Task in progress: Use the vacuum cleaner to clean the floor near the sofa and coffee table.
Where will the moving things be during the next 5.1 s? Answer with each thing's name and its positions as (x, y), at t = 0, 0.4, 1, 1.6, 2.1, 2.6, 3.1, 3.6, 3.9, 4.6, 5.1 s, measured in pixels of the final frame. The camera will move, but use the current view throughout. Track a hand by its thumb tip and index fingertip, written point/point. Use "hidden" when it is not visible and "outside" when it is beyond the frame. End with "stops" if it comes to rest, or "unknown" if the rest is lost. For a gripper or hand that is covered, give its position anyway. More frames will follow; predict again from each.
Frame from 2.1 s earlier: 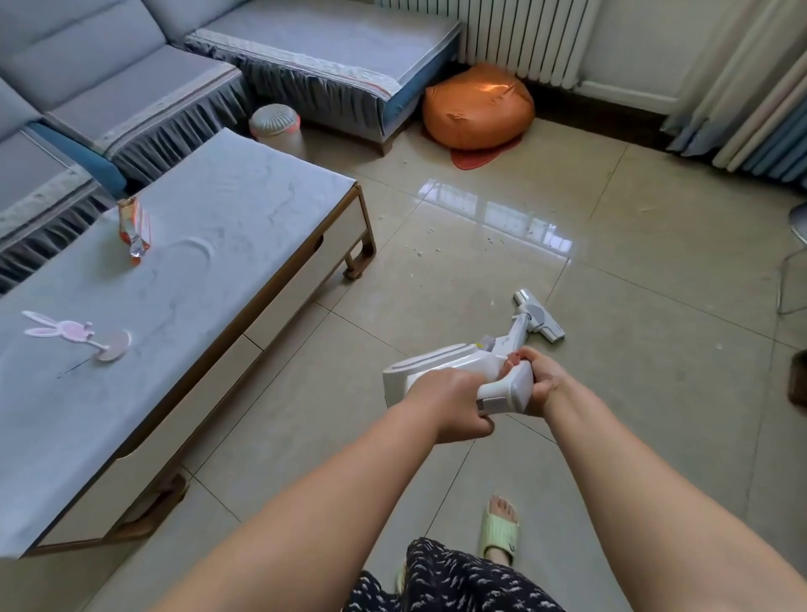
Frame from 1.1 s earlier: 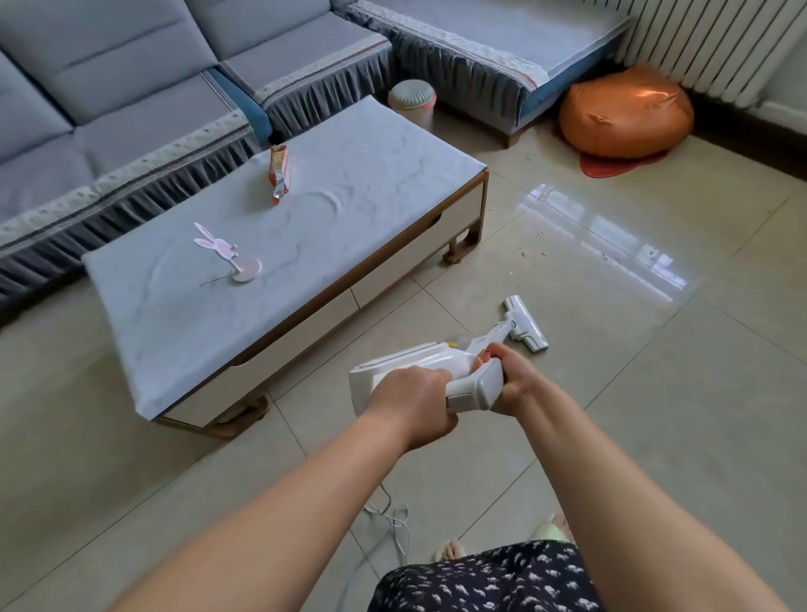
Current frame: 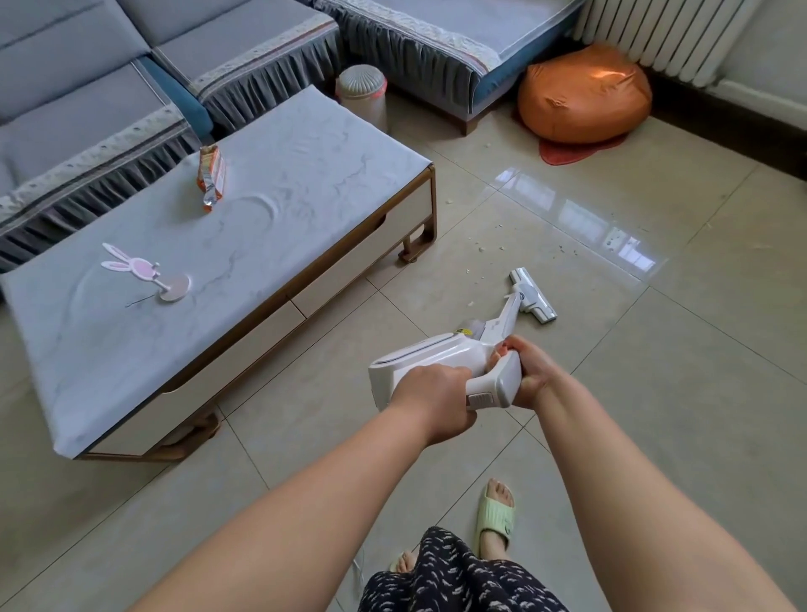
white corded stick vacuum cleaner: (469, 352) (514, 322) (493, 332) (339, 444) (350, 428) (404, 359) (441, 313) (436, 281) (418, 260) (415, 217) (440, 181)
left hand: (472, 398)/(464, 382) (520, 363)/(512, 351) (494, 370)/(488, 360) (338, 507)/(336, 487) (350, 486)/(345, 469) (408, 408)/(401, 400) (446, 352)/(440, 344) (440, 318)/(434, 309) (417, 292)/(412, 284) (409, 243)/(406, 238) (433, 203)/(429, 200)
right hand: (496, 344)/(501, 348) (537, 320)/(547, 322) (514, 326)/(525, 325) (364, 421)/(370, 424) (374, 409)/(381, 415) (424, 348)/(434, 350) (457, 307)/(467, 307) (453, 277)/(460, 276) (436, 258)/(442, 257) (432, 219)/(438, 217) (454, 185)/(460, 184)

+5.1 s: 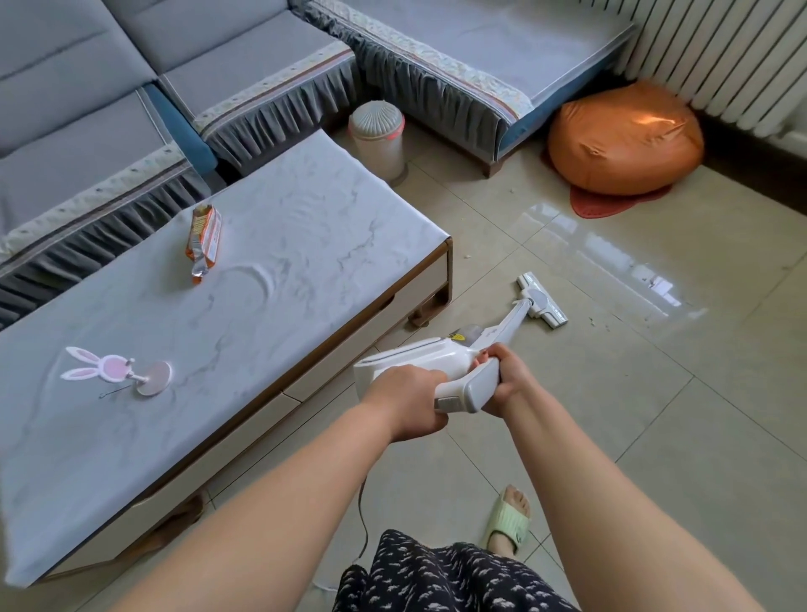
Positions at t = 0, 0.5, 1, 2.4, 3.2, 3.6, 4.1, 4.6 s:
white corded stick vacuum cleaner: (456, 357) (506, 326) (525, 327) (450, 301) (566, 271) (625, 268) (660, 235) (668, 198)
left hand: (446, 402)/(440, 393) (500, 367)/(492, 359) (524, 370)/(517, 359) (408, 332)/(411, 327) (531, 298)/(534, 295) (594, 293)/(593, 290) (628, 257)/(627, 254) (635, 211)/(634, 211)
right hand: (475, 354)/(482, 358) (521, 323)/(523, 323) (543, 327)/(553, 329) (464, 311)/(472, 320) (577, 282)/(585, 290) (636, 280)/(645, 287) (671, 250)/(678, 258) (680, 212)/(685, 221)

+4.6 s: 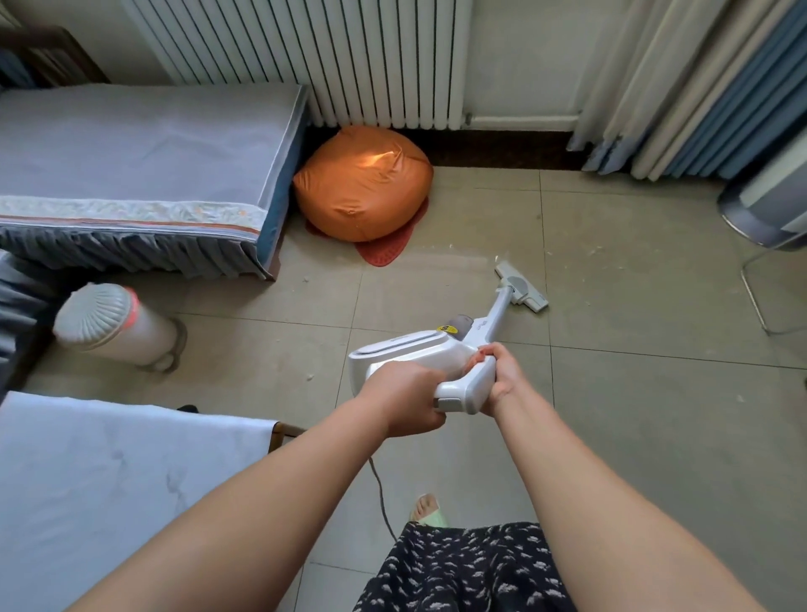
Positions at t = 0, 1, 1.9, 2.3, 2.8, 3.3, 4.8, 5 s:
white corded stick vacuum cleaner: (455, 352) (535, 254) (619, 219) (647, 212) (635, 240) (634, 258) outside (798, 178)
left hand: (438, 401)/(437, 396) (519, 291)/(520, 285) (617, 249)/(613, 248) (655, 240)/(651, 236) (632, 274)/(632, 269) (632, 296)/(626, 293) outside (804, 203)/(798, 202)
right hand: (474, 352)/(484, 356) (547, 262)/(556, 268) (632, 225)/(640, 230) (667, 216)/(670, 222) (653, 248)/(661, 256) (659, 270)/(666, 277) outside outside

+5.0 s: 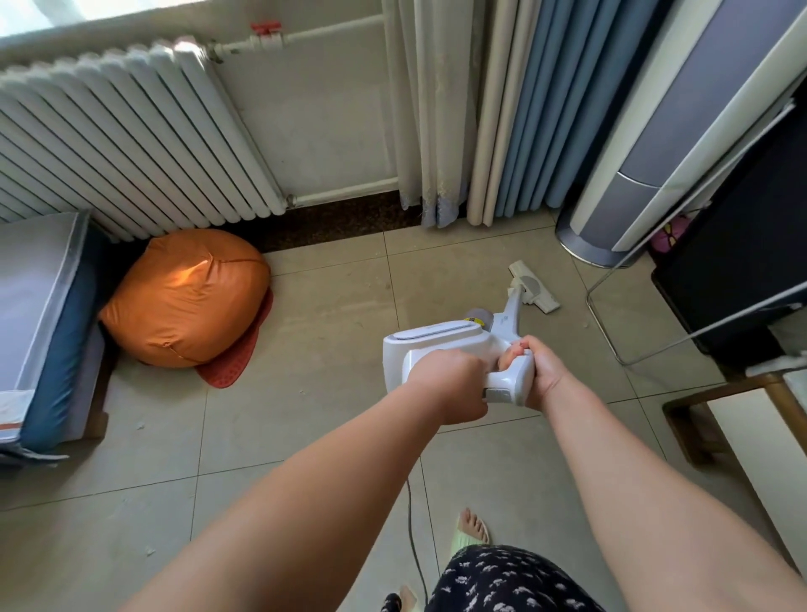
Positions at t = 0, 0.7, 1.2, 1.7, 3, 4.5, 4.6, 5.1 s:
white corded stick vacuum cleaner: (479, 343) (385, 433) (356, 421) (410, 340) (512, 246) (423, 467) (426, 474) (556, 465)
left hand: (476, 390)/(474, 385) (365, 498)/(363, 495) (339, 485)/(345, 473) (410, 386)/(411, 381) (520, 276)/(517, 276) (409, 551)/(409, 552) (414, 559)/(413, 560) (578, 542)/(571, 529)
right hand: (510, 348)/(523, 352) (419, 420)/(428, 424) (390, 403)/(402, 404) (438, 335)/(449, 336) (540, 244)/(545, 249) (457, 467)/(470, 473) (458, 472)/(471, 478) (571, 443)/(592, 450)

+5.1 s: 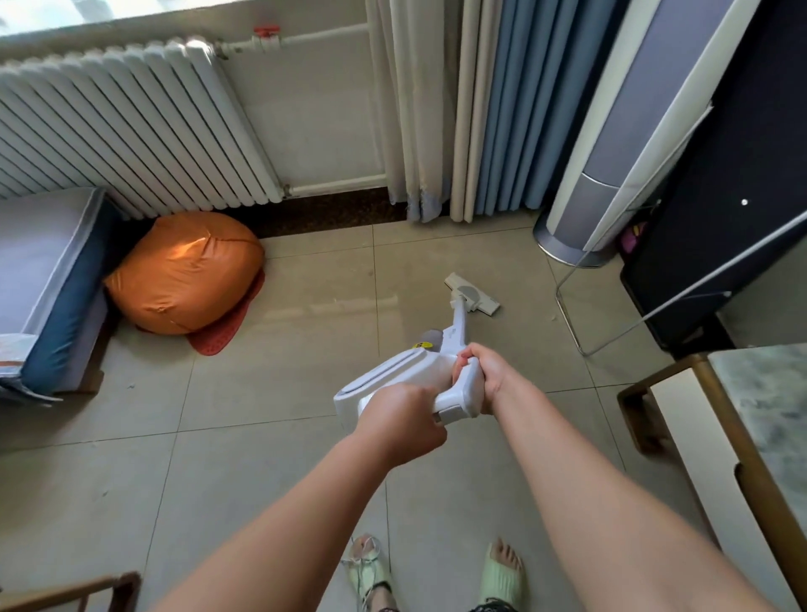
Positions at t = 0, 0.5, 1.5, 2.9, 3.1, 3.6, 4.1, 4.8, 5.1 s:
white corded stick vacuum cleaner: (432, 367) (517, 346) (539, 479) outside outside outside outside outside outside
left hand: (433, 418)/(432, 411) (542, 392)/(537, 386) (563, 564)/(562, 548) outside outside outside outside outside outside
right hand: (455, 359)/(467, 361) (541, 339)/(552, 338) (571, 476)/(582, 475) outside outside outside outside outside outside

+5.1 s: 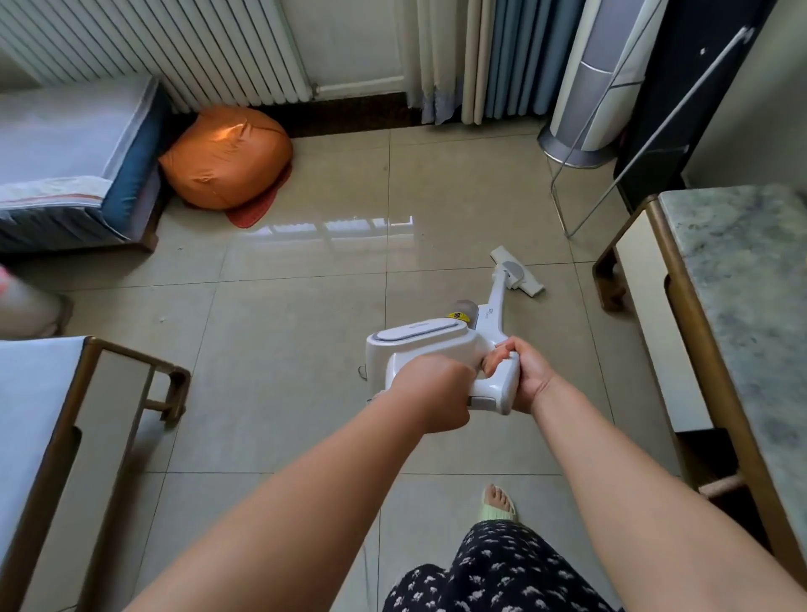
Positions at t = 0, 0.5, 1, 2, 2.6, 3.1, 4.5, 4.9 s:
white corded stick vacuum cleaner: (462, 342) (368, 436) (294, 529) (402, 510) outside outside (310, 554) outside
left hand: (457, 396)/(460, 394) (357, 507)/(363, 500) outside (411, 592)/(414, 581) outside outside outside outside
right hand: (495, 354)/(507, 353) (399, 457)/(418, 441) (339, 525)/(349, 526) (441, 521)/(450, 489) outside outside (355, 525)/(368, 534) outside

